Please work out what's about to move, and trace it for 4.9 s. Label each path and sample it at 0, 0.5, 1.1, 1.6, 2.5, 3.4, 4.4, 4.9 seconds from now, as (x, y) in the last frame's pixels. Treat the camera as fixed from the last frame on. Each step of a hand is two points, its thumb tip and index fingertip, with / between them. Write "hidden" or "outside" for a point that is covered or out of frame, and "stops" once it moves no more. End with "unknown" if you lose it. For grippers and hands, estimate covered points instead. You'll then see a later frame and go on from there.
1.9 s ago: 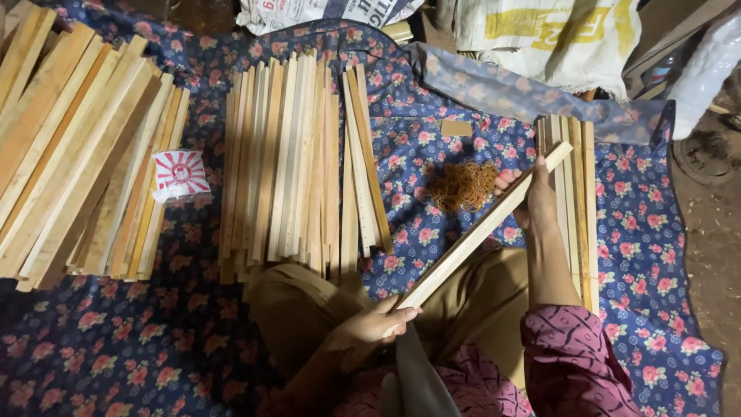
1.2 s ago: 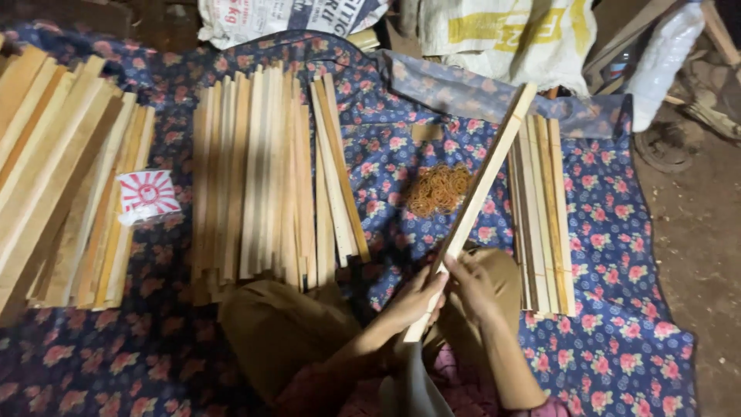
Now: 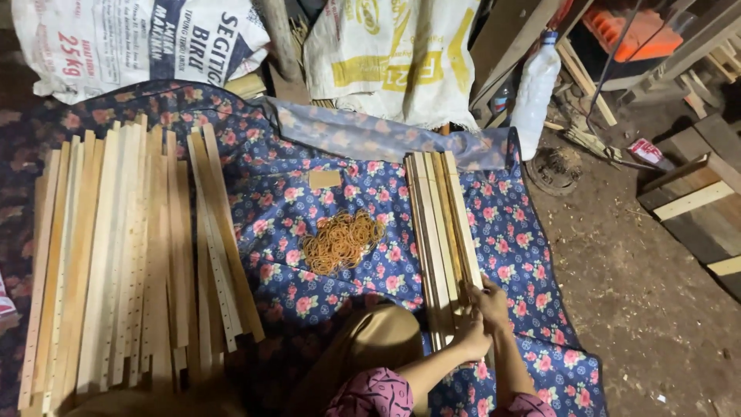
bundle of pale wooden slats: (467, 246) (468, 244) (469, 252) (449, 241) stops
left hand: (486, 333)/(476, 309) (478, 335)/(472, 308) (475, 346)/(475, 341) (335, 313)/(351, 311) (172, 339)/(185, 336) (151, 356)/(157, 343) (163, 355)/(165, 344) (179, 352)/(182, 344)
right hand: (470, 287)/(482, 275) (471, 281)/(478, 265) (468, 288)/(480, 274) (320, 342)/(310, 318) (192, 338)/(190, 323) (156, 340)/(186, 287) (139, 294)/(154, 304) (174, 300)/(189, 301)

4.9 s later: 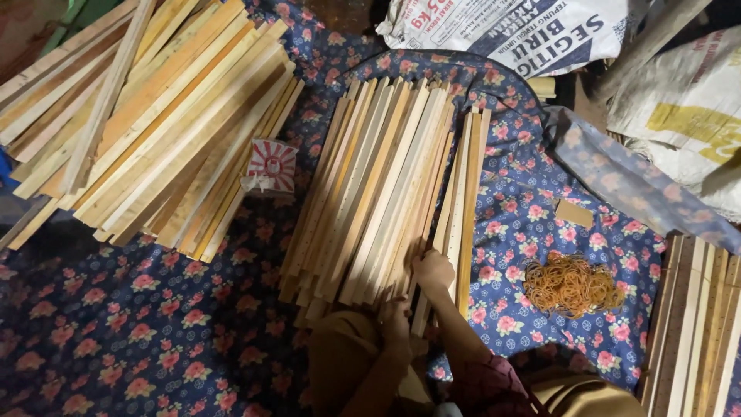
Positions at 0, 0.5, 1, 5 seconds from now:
bundle of pale and dark wooden slats: hidden (448, 211) (443, 204) (538, 355)
left hand: (405, 304)/(407, 297) (422, 302)/(419, 290) (445, 282)/(435, 267) outside/(406, 396)
right hand: (420, 259)/(425, 265) (442, 238)/(440, 250) (446, 242)/(451, 247) (565, 374)/(581, 338)

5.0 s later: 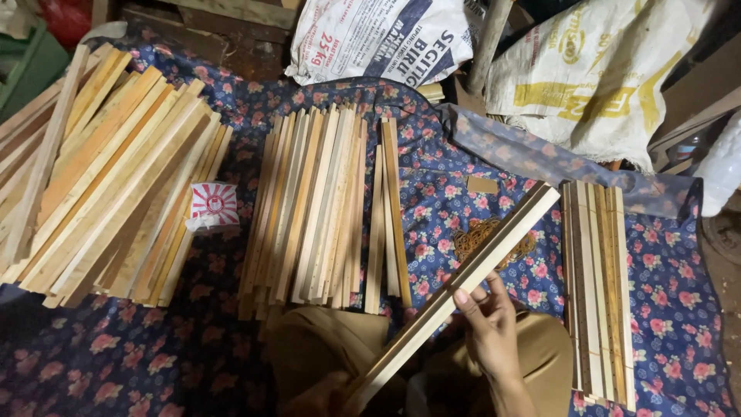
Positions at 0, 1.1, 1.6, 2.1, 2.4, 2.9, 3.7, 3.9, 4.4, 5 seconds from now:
bundle of pale and dark wooden slats: (452, 299) (451, 333) (454, 331) (464, 368) (464, 369) (464, 367) (453, 345) (452, 345) (439, 341) (419, 337)
left hand: (367, 398)/(364, 379) outside/(386, 396) (440, 374)/(427, 339) (442, 410)/(435, 389) (442, 411)/(434, 399) (446, 410)/(437, 399) (444, 374)/(438, 366) (444, 372)/(437, 359) (447, 326)/(450, 346) (433, 313)/(437, 329)
right hand: (459, 297)/(467, 268) (458, 328)/(457, 299) (442, 345)/(446, 323) (522, 356)/(514, 311) (523, 352)/(517, 321) (519, 346)/(516, 315) (487, 312)/(485, 277) (486, 311)/(484, 285) (471, 291)/(472, 283) (456, 276)/(451, 282)

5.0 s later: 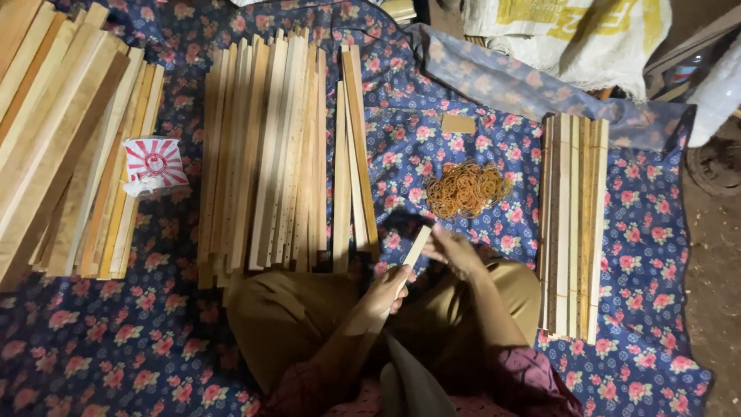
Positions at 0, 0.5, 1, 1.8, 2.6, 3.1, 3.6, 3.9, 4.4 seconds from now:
bundle of pale and dark wooden slats: (394, 290) (386, 271) (393, 278) (400, 298) (391, 294) (405, 320) (404, 333) (403, 335) (407, 326)
orange rubber band: hidden hidden (427, 260) (452, 250) (422, 292) (448, 289) (427, 312) (420, 318) (433, 302)
left hand: (408, 265)/(413, 280) (393, 255)/(403, 266) (406, 251)/(412, 261) (412, 288)/(417, 300) (395, 283)/(402, 268) (411, 329)/(416, 299) (394, 337)/(424, 336) (394, 336)/(422, 337) (410, 326)/(424, 320)
right hand: (432, 226)/(427, 231) (437, 194)/(443, 196) (430, 254)/(432, 250) (457, 255)/(452, 231) (485, 311)/(484, 324) (451, 283)/(448, 253) (469, 313)/(446, 264) (446, 316)/(436, 282) (454, 282)/(449, 259)

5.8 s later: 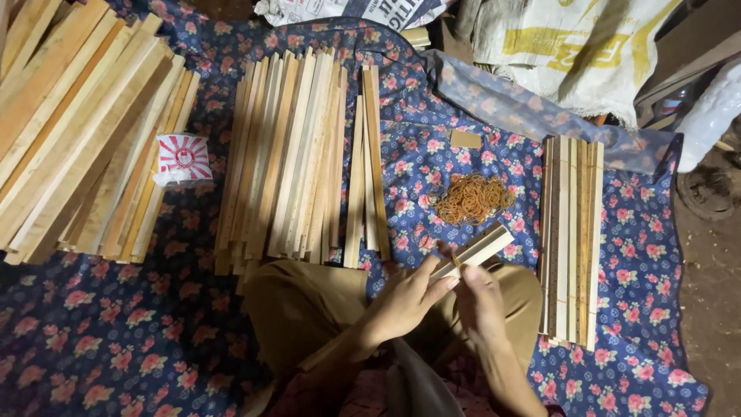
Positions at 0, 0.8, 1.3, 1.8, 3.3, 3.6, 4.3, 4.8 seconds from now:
bundle of pale and dark wooden slats: (423, 287) (370, 289) (336, 170) (387, 165) (515, 163) (481, 256) (425, 291) (399, 280)
orange rubber band: (457, 263) (467, 264) (445, 266) (424, 314) hidden hidden hidden hidden
left hand: (448, 279)/(445, 269) (438, 277)/(426, 257) (353, 168)/(350, 156) (416, 195)/(411, 189) (451, 237)/(443, 218) (399, 315)/(398, 284) (404, 341)/(399, 323) (412, 285)/(415, 282)
right hand: (470, 269)/(455, 269) (495, 252)/(488, 246) (468, 287)/(464, 266) (403, 310)/(411, 320) (507, 248)/(488, 214) (522, 244)/(520, 225) (441, 281)/(442, 267) (443, 247)/(438, 242)

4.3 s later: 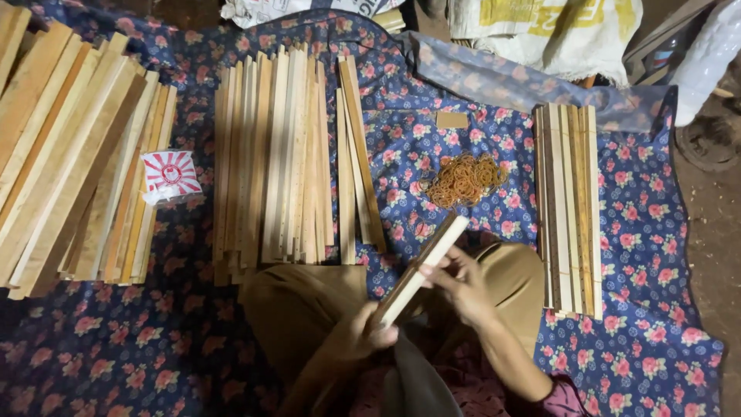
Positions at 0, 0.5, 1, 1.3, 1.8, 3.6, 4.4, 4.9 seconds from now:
bundle of pale and dark wooden slats: (411, 284) (389, 274) (389, 261) (382, 259) (386, 284) (396, 313) (395, 317) (403, 286)
orange rubber band: hidden hidden hidden (426, 167) (430, 229) (421, 287) (417, 289) (424, 262)
left hand: (394, 337)/(391, 318) (401, 278)/(405, 274) (394, 260)/(397, 266) (386, 264)/(387, 272) (392, 289)/(395, 293) (383, 311)/(410, 331) (387, 308)/(405, 335) (405, 291)/(406, 286)
right hand: (426, 271)/(426, 257) (429, 236)/(424, 230) (433, 170)/(440, 173) (436, 168)/(440, 166) (436, 240)/(438, 220) (449, 269)/(419, 228) (427, 296)/(414, 275) (432, 257)/(414, 243)

